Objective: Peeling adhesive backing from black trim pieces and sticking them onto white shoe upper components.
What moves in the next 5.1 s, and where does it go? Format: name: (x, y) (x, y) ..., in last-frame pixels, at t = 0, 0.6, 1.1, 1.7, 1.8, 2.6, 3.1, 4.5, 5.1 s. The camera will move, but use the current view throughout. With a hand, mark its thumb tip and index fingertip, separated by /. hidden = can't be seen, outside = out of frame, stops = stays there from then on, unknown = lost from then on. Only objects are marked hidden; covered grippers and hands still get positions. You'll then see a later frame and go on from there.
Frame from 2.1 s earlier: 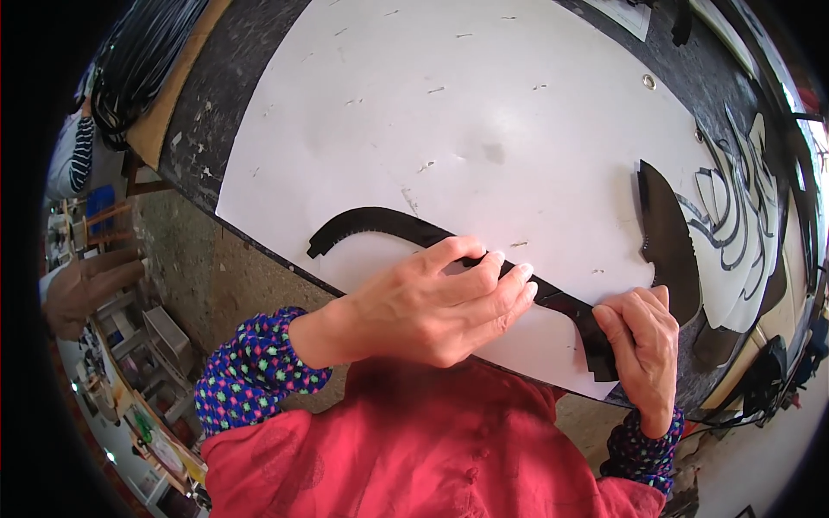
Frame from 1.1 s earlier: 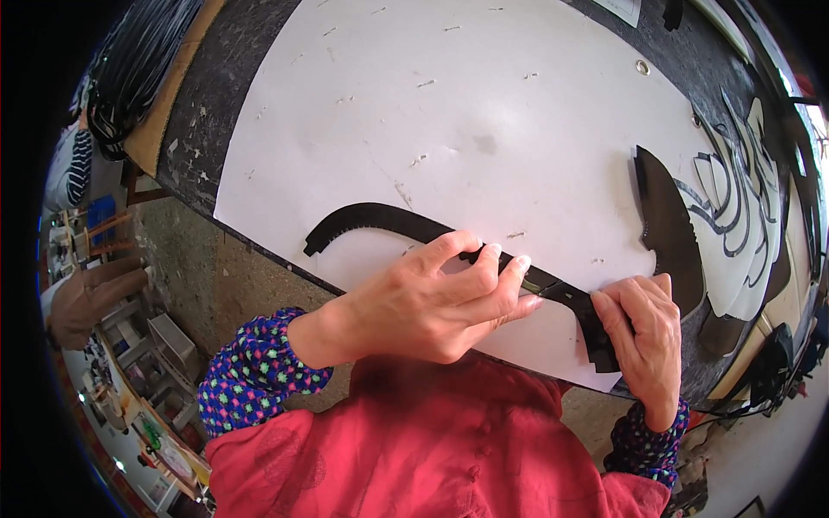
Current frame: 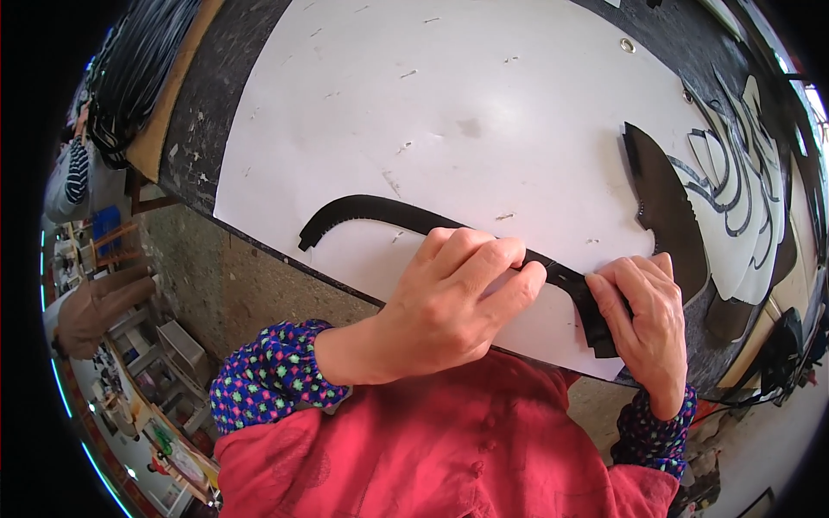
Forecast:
black shoe upper with curved trim: (562, 277) (563, 279) (551, 267) (539, 260) (537, 256) (536, 252) (550, 264) (543, 264) (540, 262)
left hand: (507, 290)/(533, 270) (493, 294)/(536, 278) (492, 295)/(537, 278) (507, 281)/(516, 254) (505, 278)/(516, 255) (496, 275)/(518, 259) (513, 296)/(517, 283) (487, 303)/(512, 282) (485, 301)/(515, 276)
right hand: (595, 278)/(607, 291) (593, 282)/(605, 291) (582, 310)/(572, 267) (566, 300)/(555, 267) (565, 297)/(554, 263) (543, 273)/(546, 265) (557, 276)/(564, 269) (548, 308)/(539, 276) (557, 312)/(552, 271)

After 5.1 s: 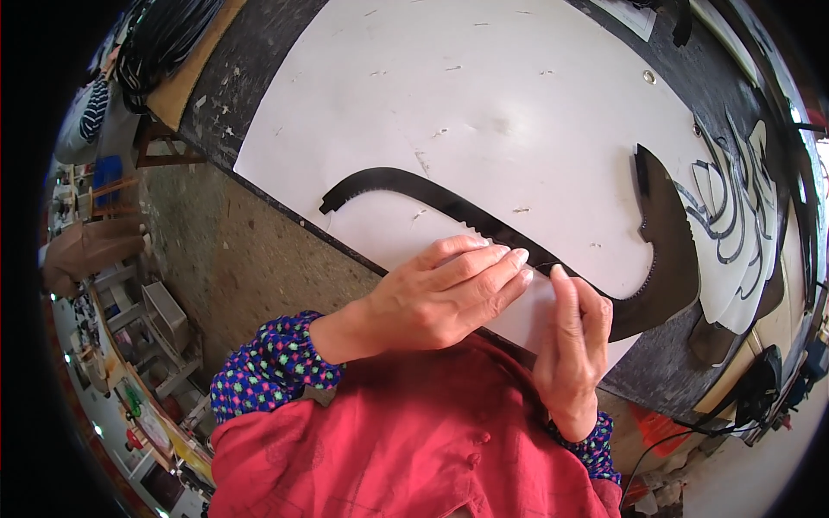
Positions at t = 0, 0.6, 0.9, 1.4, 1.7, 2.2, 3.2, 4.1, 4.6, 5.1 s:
black shoe upper with curved trim: (549, 263) (558, 270) (560, 266) (551, 262) (524, 246) (510, 205) (502, 184) (513, 359) (543, 363) (531, 374)
left hand: (494, 293)/(526, 272) (497, 275)/(541, 263) (482, 263)/(536, 255) (453, 252)/(513, 247) (481, 271)/(510, 254) (485, 254)/(500, 236) (540, 277)/(566, 275) (468, 387)/(487, 302) (489, 424)/(471, 295) (466, 380)/(471, 336)
right hand: (557, 312)/(560, 272) (557, 315)/(564, 280) (561, 309)/(569, 275) (620, 234)/(632, 183) (560, 192)/(557, 117) (542, 156)/(541, 95) (596, 240)/(617, 200) (528, 385)/(522, 350) (548, 382)/(545, 342) (533, 386)/(534, 350)

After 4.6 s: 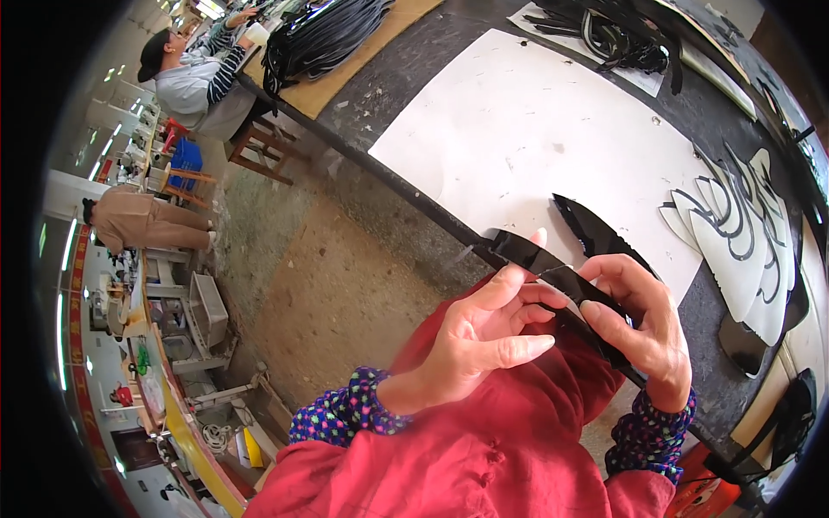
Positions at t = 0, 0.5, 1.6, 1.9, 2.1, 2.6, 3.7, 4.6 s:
black shoe upper with curved trim: (583, 290) (574, 294) (552, 291) (549, 288) (552, 287) (556, 291) (555, 295) (543, 308)
left hand: (538, 345)/(530, 240) (523, 293)/(531, 247) (515, 289)/(533, 258) (522, 294)/(541, 270) (533, 297)/(544, 271) (528, 296)/(546, 272) (527, 298)/(548, 284) (528, 295)/(527, 267)
right hand: (588, 308)/(584, 277) (576, 311)/(576, 282) (545, 304)/(557, 283) (549, 306)/(558, 289) (554, 306)/(560, 291) (561, 321)/(557, 299) (551, 321)/(557, 302) (540, 287)/(549, 291)

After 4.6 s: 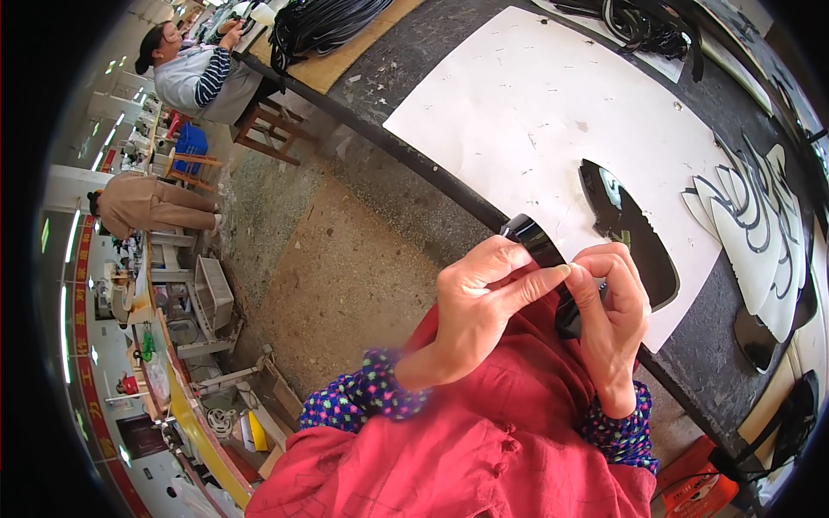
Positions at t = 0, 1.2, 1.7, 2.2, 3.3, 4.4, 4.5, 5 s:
black shoe upper with curved trim: (567, 291) (540, 236) (484, 85) hidden hidden hidden hidden hidden
printed cardboard sheet: hidden outside outside outside outside (697, 12) outside (621, 142)
bunch of black trim strips: hidden outside outside outside outside (743, 29) (738, 13) (702, 99)
curved glossy black trim strip: hidden hidden hidden hidden hidden outside outside (481, 59)
left hand: (552, 276)/(551, 248) (559, 323)/(571, 317) (411, 73)/(425, 54) unknown
right hand: (565, 269)/(574, 273) (521, 205)/(519, 206) (678, 177)/(673, 156) (770, 314)/(778, 308) (780, 139)/(776, 148) (759, 125)/(758, 121) (759, 152)/(758, 146) (726, 328)/(721, 317)

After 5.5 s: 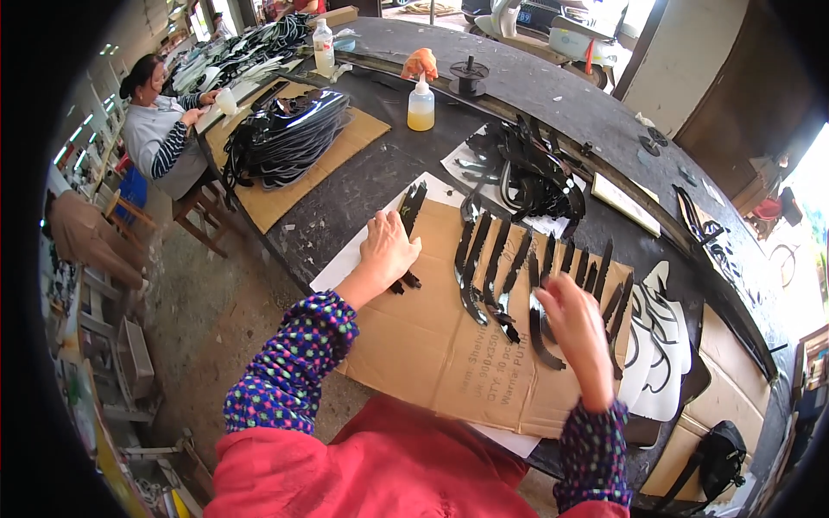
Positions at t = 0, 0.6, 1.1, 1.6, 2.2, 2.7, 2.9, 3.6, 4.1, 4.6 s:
printed cardboard sheet: (477, 321) (477, 321) (477, 321) (477, 321) (491, 322) (485, 326) (610, 216) (609, 79) (591, 122) (585, 119)
bunch of black trim strips: (525, 282) (525, 282) (545, 294) (513, 289) (334, 298) (277, 281) (282, 280) (424, 261) (437, 263) (464, 259)
curved glossy black trim strip: (407, 214) (371, 239) hidden hidden hidden hidden hidden hidden hidden hidden
left hand: (410, 239)/(392, 220) (380, 215)/(389, 214) (488, 266)/(470, 245) (531, 271)/(524, 281) (342, 248)/(361, 255) (284, 249)/(306, 253) (295, 261)/(315, 266) (425, 307)/(412, 283) (424, 309)/(409, 287) (440, 310)/(437, 262)
right hand: (544, 290)/(555, 290) (452, 183)/(462, 161) (606, 314)/(632, 307) (490, 294)/(499, 274) (464, 425)/(491, 389) (501, 390)/(493, 352) (727, 212)/(723, 182) (597, 78)/(596, 71) (547, 102)/(545, 93) (598, 158)/(599, 155)

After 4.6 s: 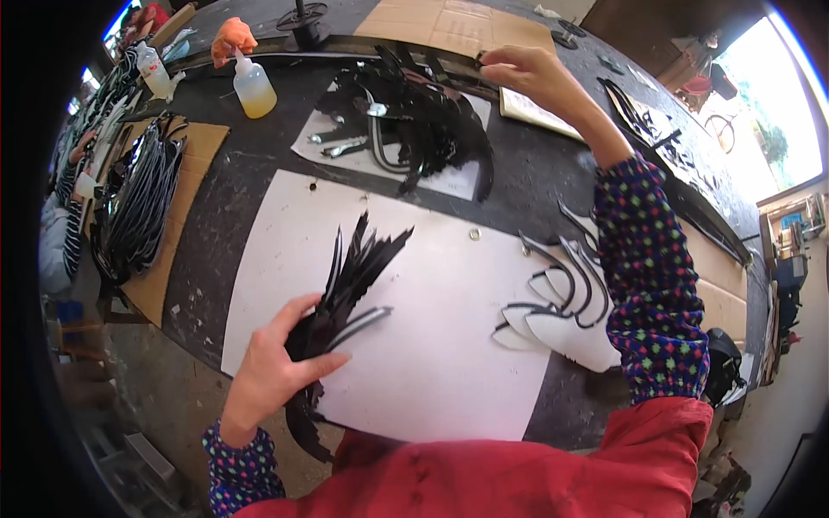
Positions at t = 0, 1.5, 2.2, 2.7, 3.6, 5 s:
bunch of black trim strips: (334, 311) (338, 294) stops
black shoe upper piece: hidden (578, 368) (537, 386) (541, 382) stops
curved black trim strip: hidden hidden (403, 399) (396, 372) (378, 374) (380, 376)
left hand: (343, 364)/(316, 300) (393, 356)/(395, 354) (461, 386)/(450, 372) (357, 366)/(362, 344) (425, 409)/(439, 399) (427, 408)/(438, 403)
right hand: (484, 72)/(485, 65) (563, 372)/(578, 345) (477, 406)/(473, 379) (480, 405)/(473, 377) (488, 401)/(494, 400) (485, 395)/(492, 398)

